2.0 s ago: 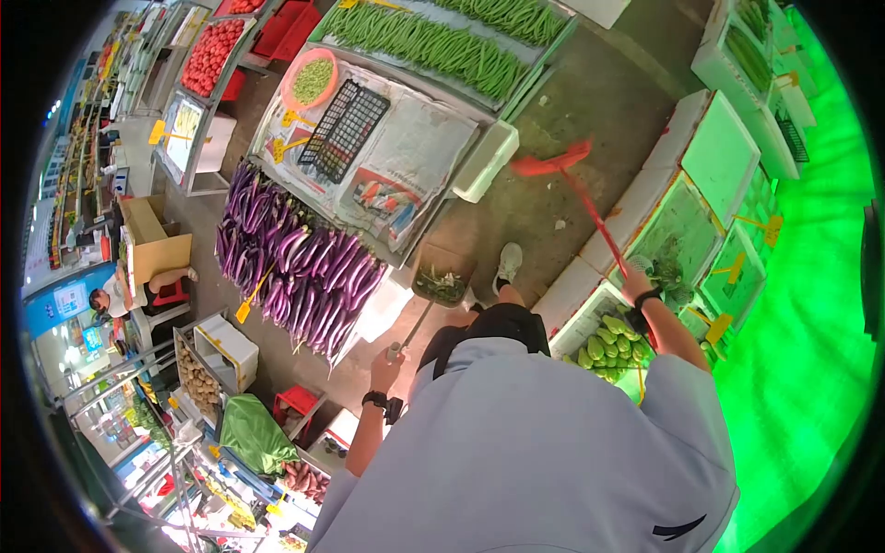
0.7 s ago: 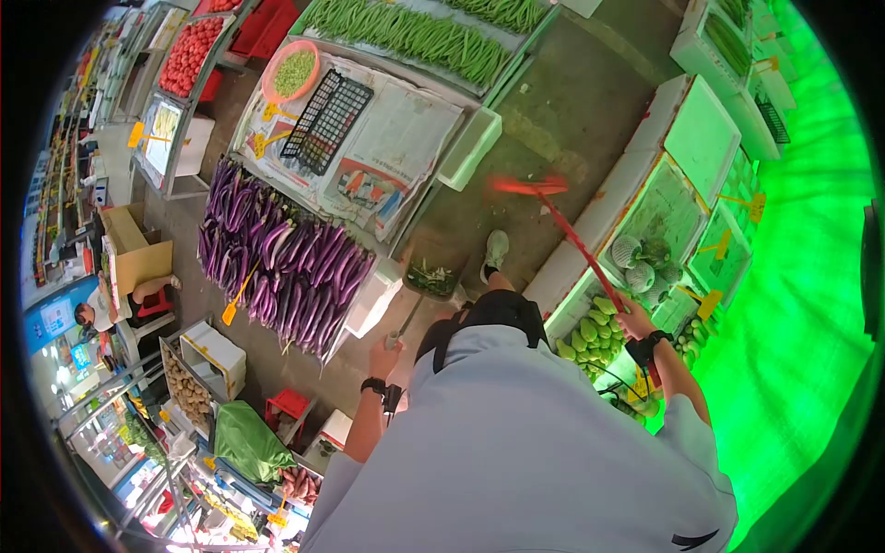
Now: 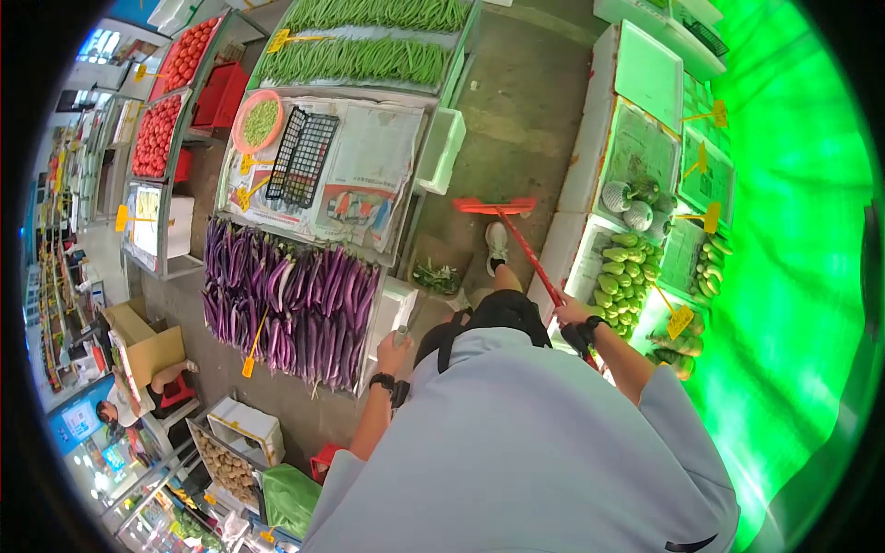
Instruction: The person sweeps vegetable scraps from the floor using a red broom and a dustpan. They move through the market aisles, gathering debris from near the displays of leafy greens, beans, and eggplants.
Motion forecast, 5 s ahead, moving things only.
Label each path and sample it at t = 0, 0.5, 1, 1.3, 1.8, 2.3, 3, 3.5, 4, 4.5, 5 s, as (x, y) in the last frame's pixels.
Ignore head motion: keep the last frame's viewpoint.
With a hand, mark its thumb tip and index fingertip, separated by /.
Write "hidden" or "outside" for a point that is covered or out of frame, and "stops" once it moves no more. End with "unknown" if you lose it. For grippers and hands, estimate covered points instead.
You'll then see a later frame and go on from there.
red broom: (520, 241) (536, 230) (528, 246) (545, 243) (527, 247) (511, 237) (519, 229) (461, 251) (511, 233) (481, 255) (467, 263)
long-handled dustpan: (436, 272) (427, 291) (437, 286) (438, 287) (429, 277) (419, 256) (410, 245) (408, 244) (409, 244) (408, 247) (404, 250)
left hand: (409, 338)/(404, 335) (410, 349)/(404, 339) (419, 340)/(414, 335) (423, 337)/(416, 332) (421, 317)/(418, 312) (420, 289)/(419, 279) (421, 279)/(423, 272) (434, 265)/(436, 263) (430, 275)/(430, 274) stops
right hand: (556, 310)/(553, 285) (553, 283)/(555, 277) (548, 277)/(557, 286) (565, 292)/(568, 296) (571, 294)/(581, 307) (529, 274)/(531, 270) (533, 278)/(535, 265) (512, 300)/(517, 310) (533, 298)/(540, 276) (509, 279)/(509, 285) (462, 295)/(462, 297)

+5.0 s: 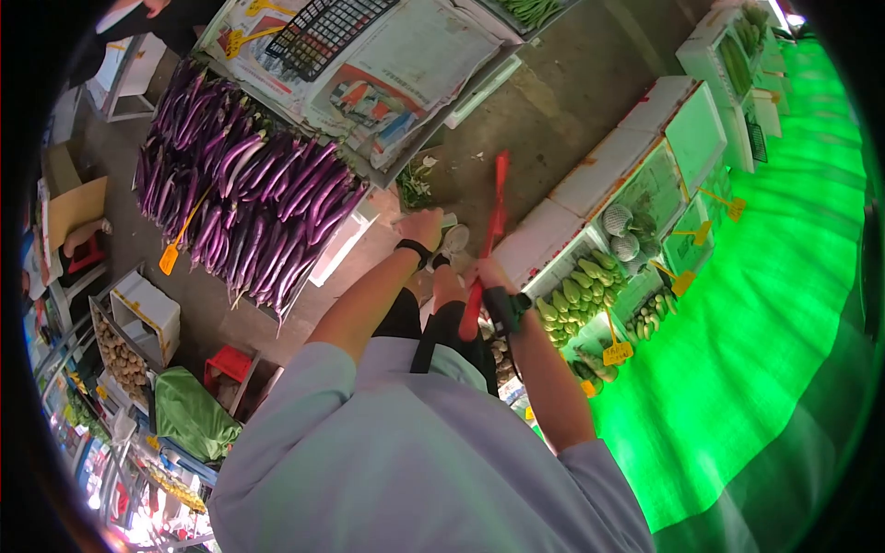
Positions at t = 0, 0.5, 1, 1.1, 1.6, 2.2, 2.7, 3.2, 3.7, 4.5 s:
red broom: (491, 235) (503, 252) (485, 247) (467, 264) (501, 264) (457, 265) (549, 276) (546, 233) (489, 255) (416, 314)
long-handled dustpan: (419, 184) (417, 184) (408, 191) (408, 193) (404, 197) (408, 204) (413, 229) (438, 292) (390, 347) (313, 406)
left hand: (433, 224)/(434, 221) (427, 226)/(428, 223) (425, 230)/(424, 227) (428, 229)/(427, 226) (409, 238)/(410, 236) (418, 233)/(420, 231) (398, 288)/(397, 277) (409, 392)/(402, 383) (396, 423)/(388, 413) (344, 451)/(340, 446)
right hand: (471, 267)/(470, 268) (513, 330)/(514, 310) (480, 311)/(490, 285) (472, 327)/(480, 298) (509, 338)/(517, 309) (476, 350)/(483, 319) (564, 342)/(567, 322) (559, 284)/(557, 272) (515, 301)/(512, 290) (466, 359)/(462, 346)

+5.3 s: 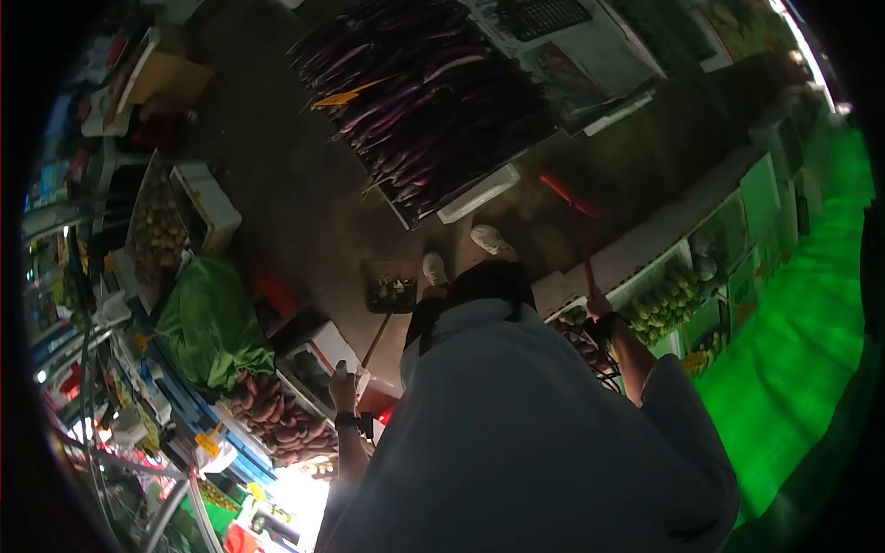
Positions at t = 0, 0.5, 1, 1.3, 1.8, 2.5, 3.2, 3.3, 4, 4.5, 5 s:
red broom: (582, 242) (554, 287) (622, 277) (620, 250) (544, 274) (511, 260) (423, 350) (435, 362) (404, 374) (412, 406) (373, 372)
long-handled dustpan: (390, 289) (368, 278) (400, 271) (407, 265) (400, 266) (351, 251) (329, 265) (330, 269) (330, 300) (321, 302) (314, 268)
left hand: (350, 374)/(346, 363) (322, 339)/(318, 338) (319, 331)/(314, 327) (320, 334)/(313, 332) (317, 332)/(312, 331) (284, 309)/(281, 303) (267, 286)/(262, 282) (266, 286)/(262, 281) (257, 314)/(253, 309) (249, 308)/(248, 301) (257, 281)/(259, 273)
right hand: (585, 300)/(589, 285) (553, 342)/(554, 342) (651, 273)/(646, 278) (636, 239)/(637, 244) (542, 282)/(543, 294) (483, 277)/(479, 283) (417, 383)/(419, 386) (434, 381)/(433, 385) (408, 390)/(404, 391) (405, 421)/(401, 428) (360, 378)/(356, 387)

